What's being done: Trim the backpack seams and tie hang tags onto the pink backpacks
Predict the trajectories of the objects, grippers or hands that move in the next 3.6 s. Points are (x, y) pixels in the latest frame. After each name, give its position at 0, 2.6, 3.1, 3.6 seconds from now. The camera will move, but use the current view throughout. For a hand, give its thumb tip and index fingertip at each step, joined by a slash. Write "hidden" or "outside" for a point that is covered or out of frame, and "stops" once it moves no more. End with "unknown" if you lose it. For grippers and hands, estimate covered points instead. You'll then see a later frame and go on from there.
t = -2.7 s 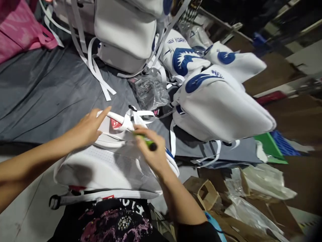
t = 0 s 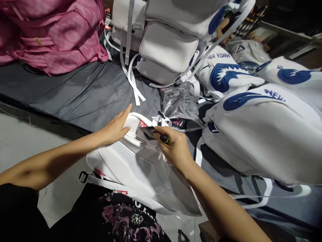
white backpack with blue trim: (141, 165) hidden outside outside
green and black trimming tool: (162, 137) hidden (241, 198) hidden

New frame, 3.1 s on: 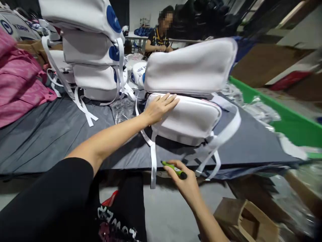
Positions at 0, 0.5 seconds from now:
clear plastic bag of tags: (123, 111) (125, 119)
left hand: (160, 109)/(172, 101) (113, 126)/(115, 126)
right hand: (163, 165)/(163, 164) (130, 130)/(132, 126)

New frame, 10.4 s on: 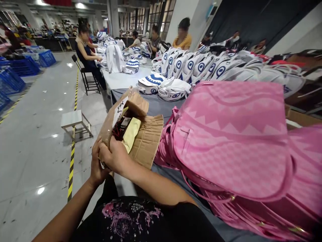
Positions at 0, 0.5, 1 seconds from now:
open cardboard box: (128, 131) (137, 98) (141, 84)
bunch of red and black hang tags: (122, 126) (133, 100) (140, 89)
yellow paper packet: (131, 134) (140, 100) (144, 91)
right hand: (101, 143)/(102, 142) (124, 102)/(125, 98) (209, 186)/(193, 181)

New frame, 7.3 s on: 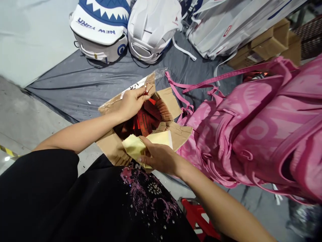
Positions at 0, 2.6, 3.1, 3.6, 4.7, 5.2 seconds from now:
open cardboard box: (143, 124) (143, 124) (128, 92) (112, 73) stops
bunch of red and black hang tags: (141, 120) hidden hidden (171, 142) (139, 140) (140, 134)
yellow paper packet: (146, 145) (136, 128) (126, 107) hidden hidden hidden
right hand: (137, 155)/(139, 143) (201, 110)/(187, 103) (127, 117)/(129, 116) (150, 138)/(148, 138) (139, 146)/(140, 135) (156, 138)/(155, 137)

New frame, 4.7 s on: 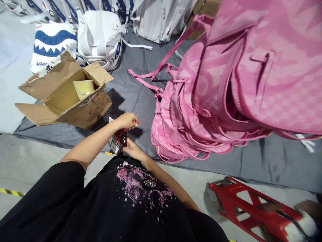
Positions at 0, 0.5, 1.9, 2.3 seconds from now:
bunch of red and black hang tags: (119, 139) (125, 133) (128, 128) (125, 134)
left hand: (137, 126)/(136, 127) (139, 123)/(139, 122) (136, 127)/(134, 130) (125, 122)/(122, 127)
right hand: (121, 145)/(121, 134) (140, 132)/(140, 131) (138, 125)/(139, 127) (140, 126)/(142, 130)

